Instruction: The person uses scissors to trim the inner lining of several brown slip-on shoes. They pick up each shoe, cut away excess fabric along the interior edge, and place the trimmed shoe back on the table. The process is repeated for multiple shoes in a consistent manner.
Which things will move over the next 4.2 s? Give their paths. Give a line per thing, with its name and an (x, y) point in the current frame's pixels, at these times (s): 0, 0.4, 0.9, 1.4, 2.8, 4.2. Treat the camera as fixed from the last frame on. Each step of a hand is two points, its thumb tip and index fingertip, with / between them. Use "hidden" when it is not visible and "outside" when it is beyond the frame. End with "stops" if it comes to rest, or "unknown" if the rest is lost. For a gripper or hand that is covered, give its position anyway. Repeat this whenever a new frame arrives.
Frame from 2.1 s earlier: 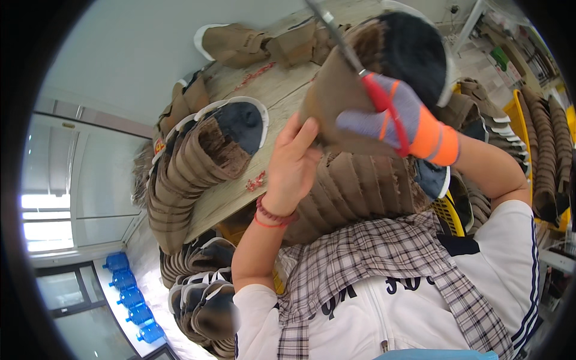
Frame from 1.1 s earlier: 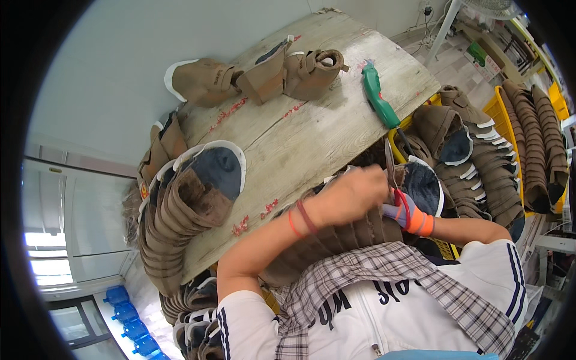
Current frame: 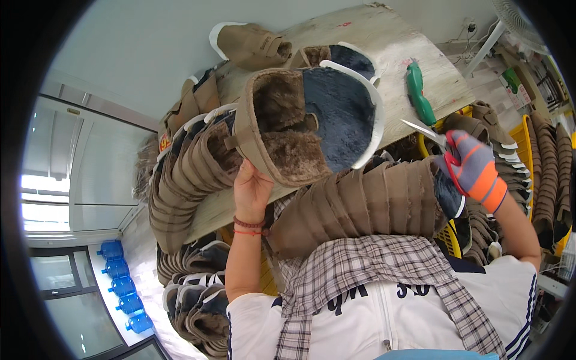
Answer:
red-handled scissors: (444, 144) (328, 147) (321, 149) (397, 86) (436, 174) (391, 28)
brown fur-lined shoe upper: (306, 124) (312, 153) (314, 152) (365, 121) (453, 191) (403, 36)
nested stack of brown shoe uppers: (360, 205) (360, 205) (360, 205) (360, 205) (368, 200) (338, 69)
left hand: (245, 162)/(251, 146) (258, 185)/(265, 168) (262, 186)/(266, 166) (297, 148)/(304, 125) (283, 241)/(283, 226) (290, 116)/(283, 100)
right hand: (439, 160)/(447, 145) (354, 143)/(355, 129) (350, 142)/(348, 138) (381, 127)/(383, 103) (422, 207)/(415, 174) (384, 48)/(375, 32)

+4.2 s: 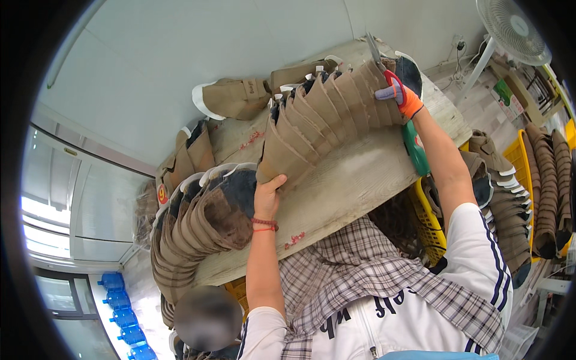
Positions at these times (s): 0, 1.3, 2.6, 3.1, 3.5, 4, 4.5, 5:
red-handled scissors: (384, 70) (428, 107) (290, 231) (256, 245) (309, 276) (300, 266) (309, 268) (357, 192)
nested stack of brown shoe uppers: (331, 112) (334, 95) stops
brown fur-lined shoe upper: (232, 98) (210, 89) (326, 267) (304, 277) (300, 271) (301, 276) (303, 276) (307, 266)
left hand: (284, 176)/(276, 158) (217, 89)/(210, 81) (278, 283)/(283, 274) (281, 297)/(280, 290) (280, 300)/(278, 293) (282, 298)/(280, 293) (280, 298)/(280, 291) (268, 295)/(265, 294)
right hand: (377, 94)/(368, 75) (415, 109)/(410, 108) (299, 236)/(296, 223) (274, 252)/(266, 238) (322, 274)/(319, 261) (312, 273)/(310, 270) (327, 268)/(320, 256) (364, 200)/(366, 189)

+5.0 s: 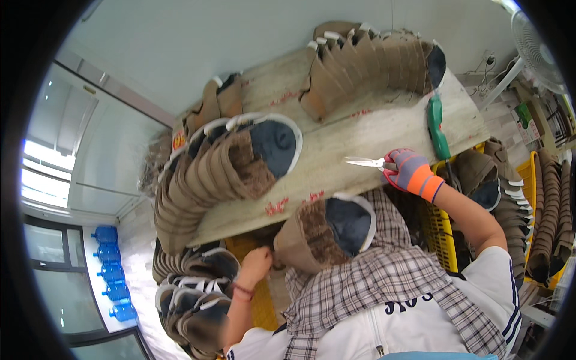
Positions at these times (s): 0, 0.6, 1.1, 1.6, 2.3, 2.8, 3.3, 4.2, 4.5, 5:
red-handled scissors: (382, 164) (384, 146) (386, 150) (410, 145) (346, 220) (351, 219) (325, 214) (354, 193) (342, 191) (356, 191)
brown fur-lined shoe upper: (324, 234) (324, 234) (324, 234) (324, 234) (324, 234) (324, 234) (324, 234) (324, 234) (324, 234) (304, 235)
brown fur-lined shoe upper: (335, 29) (335, 29) (348, 24) (288, 34) (301, 218) (305, 216) (306, 217) (319, 218) (346, 217) (353, 229)
left hand: (274, 255)/(271, 254) (306, 28)/(303, 13) (322, 31)/(323, 24) (258, 111)/(266, 102) (264, 217)/(245, 200) (253, 236)/(261, 224) (267, 252)/(267, 234) (278, 252)/(275, 233) (269, 249)/(267, 240) (281, 244)/(290, 223)
right hand: (387, 172)/(390, 162) (389, 153)/(393, 142) (391, 157)/(394, 145) (398, 158)/(404, 144) (355, 227)/(357, 213) (360, 224)/(362, 211) (343, 215)/(343, 199) (357, 221)/(360, 193) (331, 223)/(338, 207) (338, 226)/(338, 209)

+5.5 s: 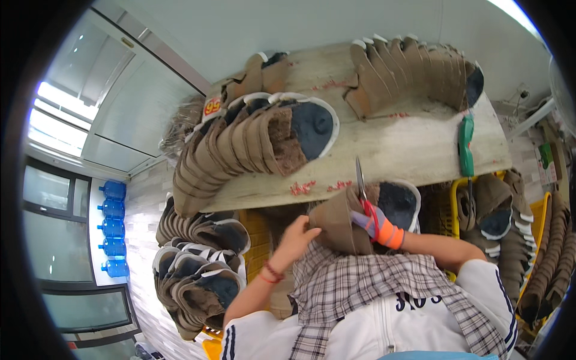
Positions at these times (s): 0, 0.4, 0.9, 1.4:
red-handled scissors: (364, 199) (402, 169) (417, 148) (349, 189)
brown fur-lined shoe upper: (383, 211) (378, 216) (384, 226) (384, 226)
brown fur-lined shoe upper: (246, 79) (245, 81) (196, 67) (315, 172)
left hand: (309, 222)/(310, 217) (231, 101)/(223, 99) (148, 111)/(158, 100) (254, 209)/(263, 196)
right hand: (353, 218)/(350, 209) (397, 176)/(388, 181) (404, 173)/(406, 147) (369, 194)/(371, 174)

